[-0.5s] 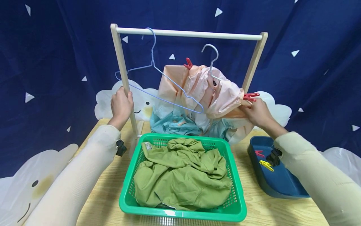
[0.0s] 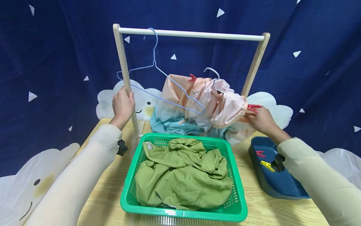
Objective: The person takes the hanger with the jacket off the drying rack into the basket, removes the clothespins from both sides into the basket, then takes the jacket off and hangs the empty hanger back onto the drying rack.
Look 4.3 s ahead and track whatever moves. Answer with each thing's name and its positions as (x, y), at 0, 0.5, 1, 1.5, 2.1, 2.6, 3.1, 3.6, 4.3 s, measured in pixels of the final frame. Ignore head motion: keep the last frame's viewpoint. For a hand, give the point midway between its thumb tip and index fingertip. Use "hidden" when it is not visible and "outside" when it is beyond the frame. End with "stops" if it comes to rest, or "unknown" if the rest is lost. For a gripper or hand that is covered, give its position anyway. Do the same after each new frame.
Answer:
peach and teal jacket: (202, 107) (202, 111) (201, 113) (201, 116) (200, 118) (195, 123) (189, 127) (184, 135) (182, 136)
white clothes hanger: (215, 86) (213, 100) (210, 108) (208, 114) (202, 119) (188, 135) (181, 142) (175, 159) (181, 155)
red clothespin: (253, 108) (251, 116) (250, 123) (250, 127) (246, 129) (235, 136) (231, 139) (227, 151) (233, 150)
red clothespin: (193, 78) (191, 92) (189, 102) (189, 109) (184, 114) (169, 132) (158, 138) (150, 156) (151, 154)
right hand: (245, 112) (247, 120) (248, 125) (250, 126) (248, 127) (234, 132) (227, 135) (223, 146) (225, 146)

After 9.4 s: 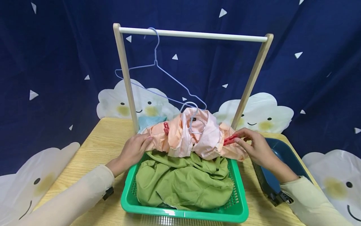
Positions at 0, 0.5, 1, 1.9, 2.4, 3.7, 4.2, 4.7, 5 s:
red clothespin: (231, 140) (232, 139) (240, 135) (260, 140) (267, 148) (270, 168) (271, 172) (271, 176) (271, 176)
right hand: (235, 138) (239, 136) (246, 134) (265, 138) (272, 147) (271, 168) (273, 172) (274, 176) (275, 177)

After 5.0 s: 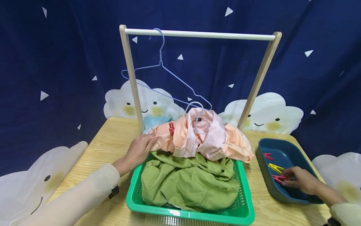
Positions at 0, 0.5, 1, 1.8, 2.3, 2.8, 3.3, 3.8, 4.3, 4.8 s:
peach and teal jacket: (195, 135) (195, 135) (195, 135) (195, 135) (195, 135) (194, 135) (194, 135) (193, 133) (190, 129) (191, 134)
right hand: (283, 179) (283, 179) (283, 172) (264, 156) (245, 154) (228, 154) (211, 153) (198, 150) (184, 143) (173, 127)

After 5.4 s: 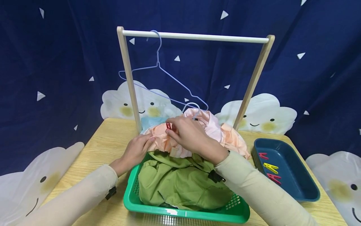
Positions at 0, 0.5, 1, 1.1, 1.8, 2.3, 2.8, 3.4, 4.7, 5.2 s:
red clothespin: (169, 127) (169, 126) (165, 127) (164, 128) (174, 142) (182, 151) (193, 154) (205, 155) (230, 157) (242, 158)
right hand: (168, 128) (170, 130) (164, 130) (164, 130) (174, 143) (183, 151) (194, 155) (208, 155) (234, 154) (245, 155)

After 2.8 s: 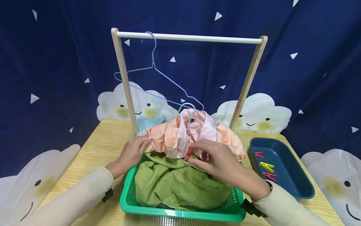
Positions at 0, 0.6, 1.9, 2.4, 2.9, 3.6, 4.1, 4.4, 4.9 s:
red clothespin: (189, 154) (202, 155) (226, 157) (238, 157) (250, 158) (266, 164) (273, 169) (273, 174) (274, 180)
right hand: (189, 155) (204, 155) (229, 154) (241, 154) (253, 156) (269, 161) (275, 166) (275, 173) (277, 181)

